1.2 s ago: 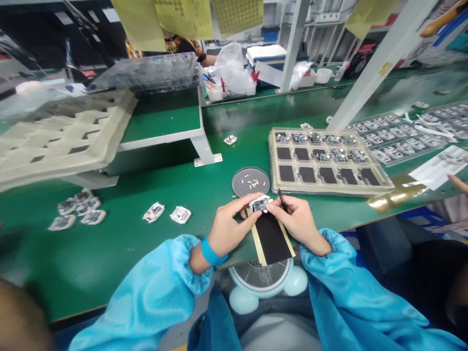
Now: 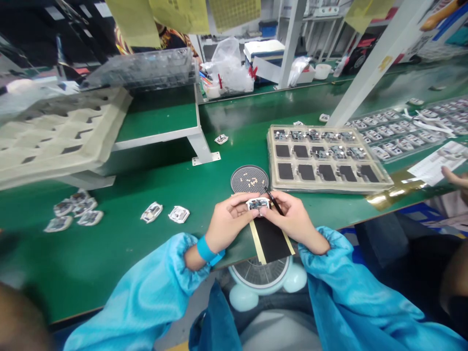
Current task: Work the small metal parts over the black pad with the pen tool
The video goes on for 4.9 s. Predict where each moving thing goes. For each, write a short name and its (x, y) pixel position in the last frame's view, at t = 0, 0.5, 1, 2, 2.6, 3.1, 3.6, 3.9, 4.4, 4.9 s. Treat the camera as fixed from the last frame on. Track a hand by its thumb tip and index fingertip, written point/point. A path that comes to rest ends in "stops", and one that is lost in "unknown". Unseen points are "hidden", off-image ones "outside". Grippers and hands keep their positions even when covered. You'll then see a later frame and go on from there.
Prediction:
black pen-like tweezers: (274, 202) (274, 197) (273, 195) (258, 200) (275, 172) (310, 199) (311, 193) (286, 196) (281, 189) (281, 190)
white plastic housing: (258, 204) (254, 205) (252, 207) (245, 202) (220, 183) (194, 173) (169, 162) (154, 156) stops
white plastic housing: (222, 139) (222, 139) (222, 139) (222, 139) (222, 139) (201, 143) (190, 146) (241, 174) (250, 207) (244, 212)
left hand: (261, 212)/(259, 196) (259, 210)/(260, 200) (255, 210)/(258, 202) (248, 205)/(253, 197) (217, 185)/(220, 178) (179, 142)/(172, 142) (197, 156)/(188, 151) (215, 186)/(223, 180) (251, 213)/(255, 210) (248, 216)/(254, 211)
right hand: (259, 211)/(261, 200) (255, 212)/(259, 207) (260, 205)/(261, 198) (256, 203)/(255, 201) (268, 176)/(264, 174) (305, 199)/(304, 202) (298, 204)/(296, 204) (275, 201)/(272, 201) (269, 196)/(268, 193) (270, 196)/(271, 195)

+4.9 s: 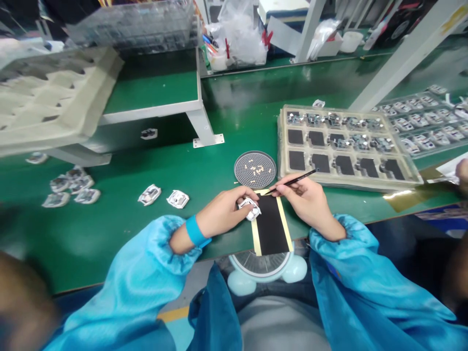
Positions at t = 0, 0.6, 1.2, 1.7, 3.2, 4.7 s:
black pen-like tweezers: (290, 181) (296, 192) (305, 192) (293, 191) (292, 195) (419, 134)
left hand: (251, 206)/(258, 202) (252, 212)/(258, 205) (252, 214)/(259, 203) (252, 223)/(253, 205) (256, 210)/(258, 190) (259, 206)/(246, 194)
right hand: (278, 187)/(279, 186) (282, 198)/(282, 197) (291, 195)/(292, 193) (279, 193)/(276, 189) (280, 200)/(279, 197) (403, 137)/(407, 149)

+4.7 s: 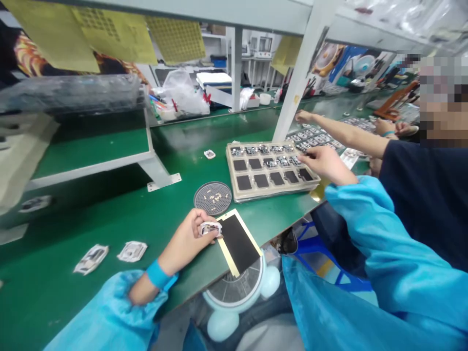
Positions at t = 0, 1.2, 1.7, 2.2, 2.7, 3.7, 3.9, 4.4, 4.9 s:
black pen-like tweezers: (306, 153) (237, 206) (236, 203) (236, 202) (237, 201) (240, 204) (237, 207) (228, 215) (215, 187)
white plastic housing: (211, 229) (199, 216) (205, 210) (207, 209) (206, 212) (211, 217) (207, 219) (201, 222) (194, 218)
small circuit board: (297, 160) (223, 216) (221, 213) (221, 212) (222, 213) (224, 218) (222, 219) (217, 218) (214, 211)
left hand: (220, 229)/(207, 222) (207, 206)/(216, 202) (220, 220)/(221, 200) (225, 220)/(222, 199) (226, 218)/(224, 201) (224, 221)/(227, 215) (223, 222)/(227, 216) (219, 222)/(224, 216) (212, 210)/(216, 212)
right hand: (299, 156)/(305, 162) (226, 218)/(233, 221) (225, 213)/(228, 217) (226, 210)/(230, 215) (224, 214)/(229, 204) (229, 212)/(228, 204) (228, 215)/(227, 214) (229, 218)/(223, 216) (219, 188)/(219, 188)

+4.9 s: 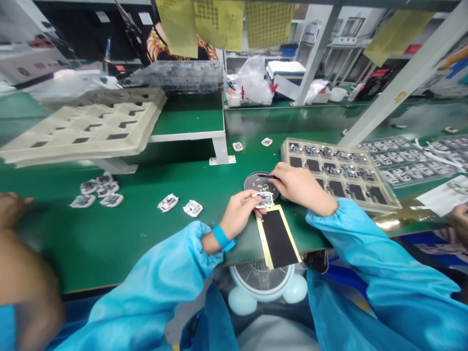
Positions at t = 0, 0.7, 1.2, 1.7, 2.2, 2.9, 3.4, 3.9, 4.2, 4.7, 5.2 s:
black pen-like tweezers: (269, 176) (324, 211) (336, 213) (326, 212) (297, 200) (296, 198) (301, 216) (298, 215) (297, 216) (309, 217) (333, 206)
white plastic housing: (265, 199) (239, 177) (222, 170) (202, 162) (179, 153) stops
white plastic housing: (238, 146) (238, 146) (238, 146) (239, 169) (241, 198) (262, 217) (262, 216) (262, 216) (261, 217) (264, 214) (263, 211)
small circuit board: (265, 199) (228, 179) hidden hidden hidden hidden hidden hidden hidden hidden hidden
left hand: (264, 197)/(266, 200) (224, 175)/(224, 179) (211, 149)/(206, 146) (217, 139)/(211, 137) (252, 199)/(245, 194) (268, 211)/(266, 208) (264, 214)/(264, 208) (264, 214)/(264, 208) (259, 217)/(265, 209) (264, 216)/(266, 206) (266, 211)/(264, 205)
right hand: (273, 178)/(272, 178) (311, 215)/(308, 219) (318, 219)/(313, 221) (318, 213)/(312, 211) (283, 205)/(282, 202) (281, 203)/(281, 202) (278, 219)/(278, 214) (279, 218)/(277, 214) (278, 223)/(276, 215) (284, 220)/(286, 213) (330, 197)/(313, 208)

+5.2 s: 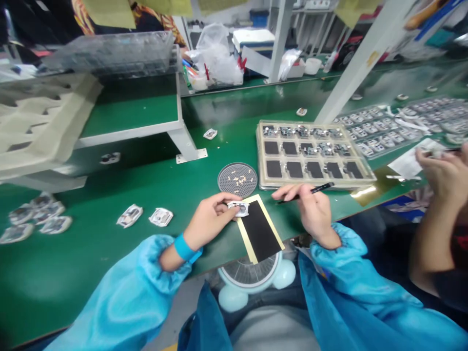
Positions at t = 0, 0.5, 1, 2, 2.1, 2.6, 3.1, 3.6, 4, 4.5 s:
black pen-like tweezers: (309, 192) (319, 139) (286, 197) (261, 201) (263, 200) (265, 197) (266, 196) (263, 202) (261, 199) (265, 190)
small circuit board: (307, 149) (309, 149) (261, 203) (243, 207) stops
left hand: (242, 206)/(241, 199) (240, 200)/(242, 194) (242, 200)/(241, 198) (245, 213)/(245, 190) (245, 212)/(245, 190) (245, 214)/(246, 191) (246, 212)/(246, 191) (248, 212)/(249, 198) (244, 208)/(246, 203) (242, 210)/(246, 204)
right hand: (304, 183)/(289, 197) (311, 150)/(318, 149) (268, 205)/(270, 202) (246, 210)/(253, 217) (247, 208)/(254, 215) (250, 205)/(254, 211) (249, 205)/(257, 211) (247, 210)/(249, 206) (245, 206)/(249, 205) (255, 199)/(252, 197)

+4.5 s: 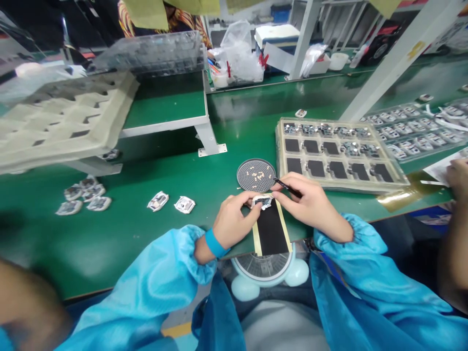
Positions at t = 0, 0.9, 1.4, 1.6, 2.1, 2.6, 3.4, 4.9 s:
black pen-like tweezers: (285, 186) (259, 169) (306, 197) (305, 195) (292, 189) (286, 186) (293, 196) (315, 192)
white plastic housing: (262, 201) (250, 201) (163, 145) stops
white plastic housing: (219, 130) (219, 130) (219, 130) (221, 139) (226, 164) (251, 209) (251, 207) hidden
white plastic housing: (185, 204) (185, 204) (185, 204) (185, 204) (185, 204) (185, 204) (185, 204) (258, 209)
small circuit board: (262, 202) (251, 200) (165, 146) hidden hidden hidden hidden hidden
left hand: (259, 205)/(263, 199) (249, 201)/(250, 201) (178, 138)/(176, 137) unknown
right hand: (275, 194)/(271, 192) (262, 175)/(261, 179) (301, 193)/(297, 201) (295, 201)/(293, 205) (277, 196)/(276, 193) (270, 193)/(269, 190) (275, 201)/(275, 199) (294, 191)/(295, 189)

